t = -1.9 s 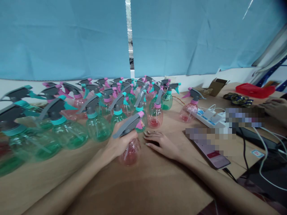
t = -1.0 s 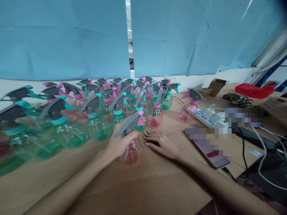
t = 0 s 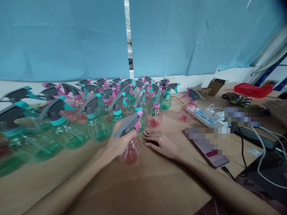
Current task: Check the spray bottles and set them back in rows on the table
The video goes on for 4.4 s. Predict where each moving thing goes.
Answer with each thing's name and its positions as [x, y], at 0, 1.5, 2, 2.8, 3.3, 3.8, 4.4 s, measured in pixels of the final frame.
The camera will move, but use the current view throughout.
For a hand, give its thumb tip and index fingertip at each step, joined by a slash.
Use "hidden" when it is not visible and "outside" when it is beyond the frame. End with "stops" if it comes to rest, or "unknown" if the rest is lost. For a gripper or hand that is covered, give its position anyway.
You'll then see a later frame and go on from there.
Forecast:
pink spray bottle with grey head: [129, 142] [180, 131] [176, 115] [169, 108] stops
pink spray bottle with grey head: [189, 107] [189, 107] [189, 107] [189, 107] [189, 107] [189, 105] [178, 141]
left hand: [134, 132]/[134, 132] [189, 129]/[179, 111] [158, 149]/[161, 139] [160, 151]/[163, 143] [159, 149]/[162, 141] [159, 148]/[162, 141] [180, 147]/[167, 119]
right hand: [147, 145]/[142, 139] [171, 148]/[172, 132] [173, 124]/[176, 112] [169, 117]/[172, 105] [194, 103]/[200, 100] [195, 94]/[194, 97] [180, 127]/[183, 127]

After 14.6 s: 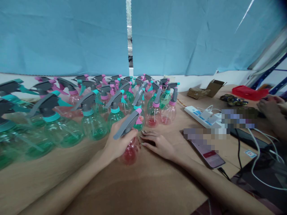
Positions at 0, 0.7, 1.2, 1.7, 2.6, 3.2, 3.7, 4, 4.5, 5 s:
pink spray bottle with grey head: [128, 141] [128, 141] [128, 142] [129, 142] [167, 141] [195, 109] [183, 106] [184, 106] [182, 105] [185, 106]
left hand: [135, 129]/[136, 129] [135, 129]/[134, 131] [135, 130]/[134, 132] [135, 130]/[137, 127] [175, 128]/[171, 120] [171, 144]/[167, 133] [161, 142]/[161, 138] [161, 142]/[161, 138] [161, 143]/[161, 140] [152, 146]/[153, 143]
right hand: [143, 144]/[139, 138] [143, 144]/[140, 138] [143, 145]/[140, 138] [143, 146]/[140, 139] [158, 166]/[159, 136] [189, 117]/[193, 108] [181, 111]/[182, 106] [181, 115]/[183, 105] [181, 114]/[184, 106] [182, 125]/[187, 113]

